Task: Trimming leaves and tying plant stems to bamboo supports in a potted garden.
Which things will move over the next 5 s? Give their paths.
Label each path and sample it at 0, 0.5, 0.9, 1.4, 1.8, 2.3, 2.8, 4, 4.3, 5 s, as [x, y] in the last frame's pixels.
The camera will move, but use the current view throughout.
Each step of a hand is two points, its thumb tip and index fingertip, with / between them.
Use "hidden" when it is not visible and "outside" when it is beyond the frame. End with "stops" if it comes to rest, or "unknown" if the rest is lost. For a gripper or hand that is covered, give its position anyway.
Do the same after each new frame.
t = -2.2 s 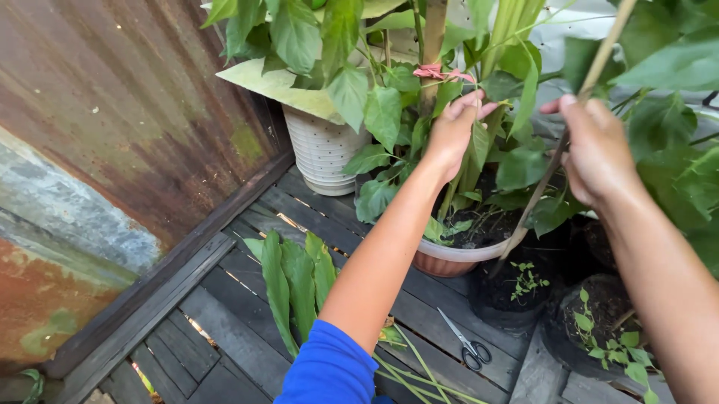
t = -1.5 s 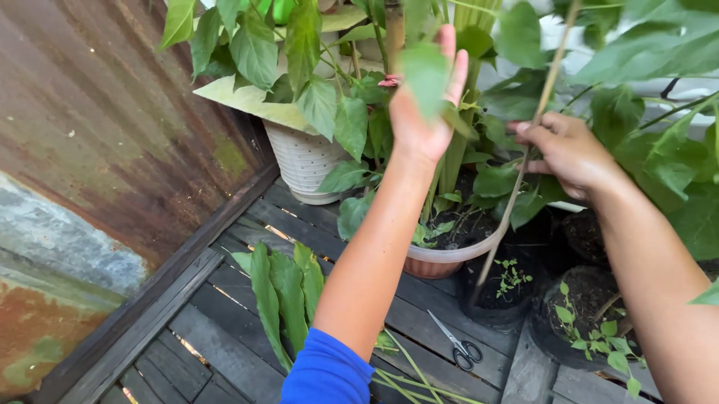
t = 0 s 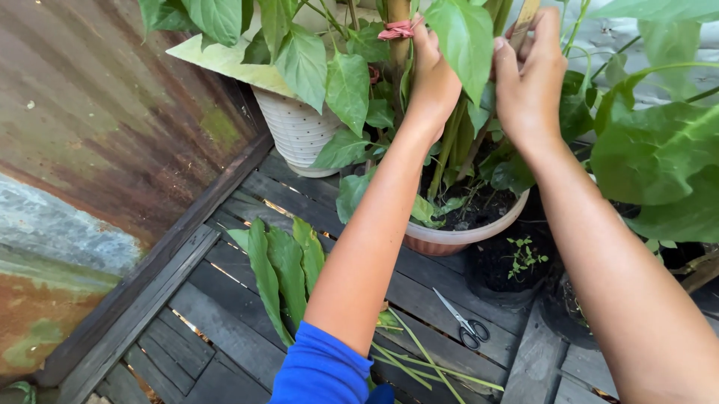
flat bamboo stake: [508, 62] [497, 42] [517, 15] [541, 32] [500, 36] [504, 33] [481, 47] [472, 63] stops
left hand: [467, 34]/[423, 7] [449, 23]/[440, 4] [463, 37]/[417, 16] [464, 31]/outside [459, 32]/outside [464, 40]/outside [462, 53]/outside [465, 57]/[462, 37] [467, 54]/[460, 49] [464, 58]/[460, 50]
right hand: [501, 40]/[518, 34] [477, 31]/[500, 36] [509, 25]/[503, 43] [529, 35]/[546, 28] [493, 39]/[484, 50] [484, 39]/[476, 44] [486, 40]/[470, 76] [450, 90]/[461, 87] [460, 75]/[454, 89] [451, 85]/[455, 89]

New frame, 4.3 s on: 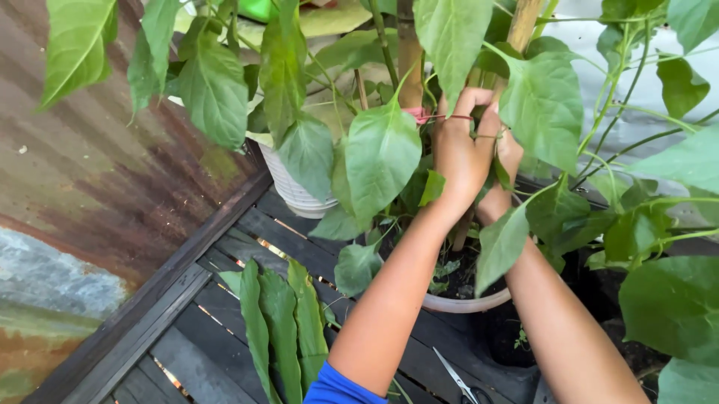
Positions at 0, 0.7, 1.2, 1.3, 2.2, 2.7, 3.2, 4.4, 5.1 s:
flat bamboo stake: [498, 107] [496, 104] [495, 105] [496, 106] [474, 120] [479, 111] [491, 108] hidden [478, 136]
left hand: [498, 106]/[490, 98] [494, 108]/[490, 100] [487, 117]/[484, 96] [483, 125]/[480, 90] [482, 103]/[474, 89] [491, 101]/[487, 95] [510, 111]/[493, 90] [453, 244]/[459, 196] [411, 335]/[398, 342]
right hand: [485, 120]/[477, 133] [473, 128]/[476, 131] [472, 138]/[474, 135] [473, 145]/[476, 138] [577, 82]/[664, 13] [508, 122]/[512, 94] [514, 125]/[516, 96] [456, 213]/[456, 185] outside/[447, 397]

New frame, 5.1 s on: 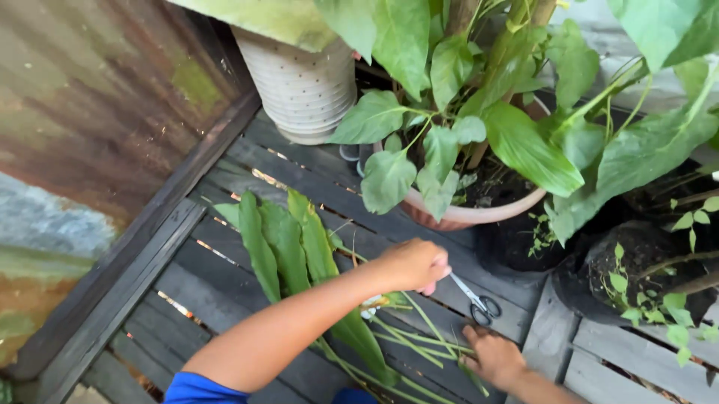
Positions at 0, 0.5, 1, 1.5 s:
terracotta-coloured pot with leafy plant: [466, 166] [466, 166] [483, 163] [490, 149]
left hand: [443, 276]/[428, 284] [505, 181]/[499, 146] [508, 145]/[507, 119] [500, 132]/[504, 116]
right hand: [466, 361]/[468, 332] [511, 255]/[508, 247] [569, 130]/[569, 121] [589, 125]/[585, 117]

